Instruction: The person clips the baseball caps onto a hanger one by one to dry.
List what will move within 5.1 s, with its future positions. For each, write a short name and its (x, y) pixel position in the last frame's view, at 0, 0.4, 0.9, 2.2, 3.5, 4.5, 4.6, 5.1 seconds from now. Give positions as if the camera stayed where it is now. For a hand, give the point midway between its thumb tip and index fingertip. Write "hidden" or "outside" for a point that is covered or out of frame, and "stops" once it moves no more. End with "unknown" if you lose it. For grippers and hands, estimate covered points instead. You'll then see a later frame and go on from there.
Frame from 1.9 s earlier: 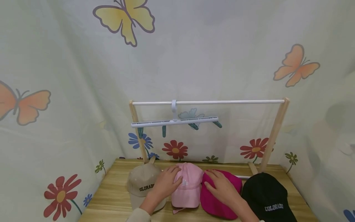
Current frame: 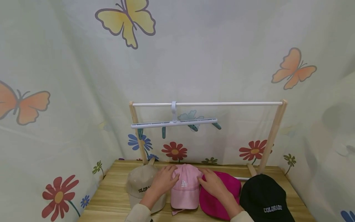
right hand: (200, 171) (200, 172) (199, 173) (196, 168) (196, 166) stops

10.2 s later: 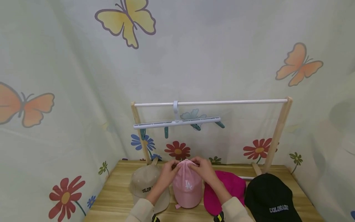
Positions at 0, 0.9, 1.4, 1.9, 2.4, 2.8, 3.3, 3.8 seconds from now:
light pink baseball cap: (187, 184) (186, 181) (185, 179) (181, 176) (180, 174) (179, 172) (178, 170) (178, 169)
left hand: (184, 163) (182, 160) (180, 158) (179, 155) (177, 153) (177, 152) (175, 150) (175, 149)
right hand: (191, 162) (190, 160) (189, 159) (187, 156) (185, 154) (184, 152) (183, 149) (183, 149)

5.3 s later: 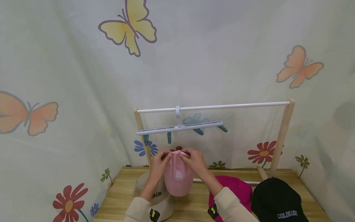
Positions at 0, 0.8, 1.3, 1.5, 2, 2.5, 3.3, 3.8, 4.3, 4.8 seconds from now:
light pink baseball cap: (179, 173) (178, 171) (178, 170) (178, 170) (178, 169) (179, 170) (181, 169) stops
left hand: (175, 152) (174, 149) (171, 145) (170, 142) (171, 132) (174, 132) (175, 134) stops
right hand: (182, 152) (182, 150) (181, 148) (180, 149) (181, 148) (182, 149) (184, 148) (183, 146) (181, 144) (181, 142)

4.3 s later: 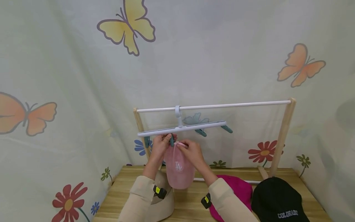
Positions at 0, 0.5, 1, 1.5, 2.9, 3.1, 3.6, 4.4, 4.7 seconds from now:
left hand: (175, 133) (176, 134) (175, 135) (176, 135) (175, 136) (175, 139) (172, 145) (174, 157) (179, 164)
right hand: (181, 143) (180, 142) (181, 143) (181, 144) (185, 145) (189, 146) (195, 150) (196, 162) (198, 167)

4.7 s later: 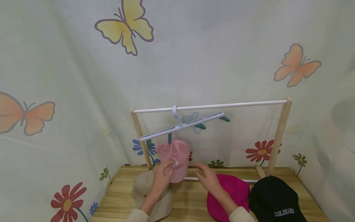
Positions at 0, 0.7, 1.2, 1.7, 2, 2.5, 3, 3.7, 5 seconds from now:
left hand: (177, 163) (184, 171) (188, 177) (192, 177) (192, 177) (195, 175) (198, 174) (203, 172) (212, 175)
right hand: (196, 166) (201, 171) (203, 172) (208, 172) (212, 171) (217, 170) (221, 170) (225, 171) (232, 172)

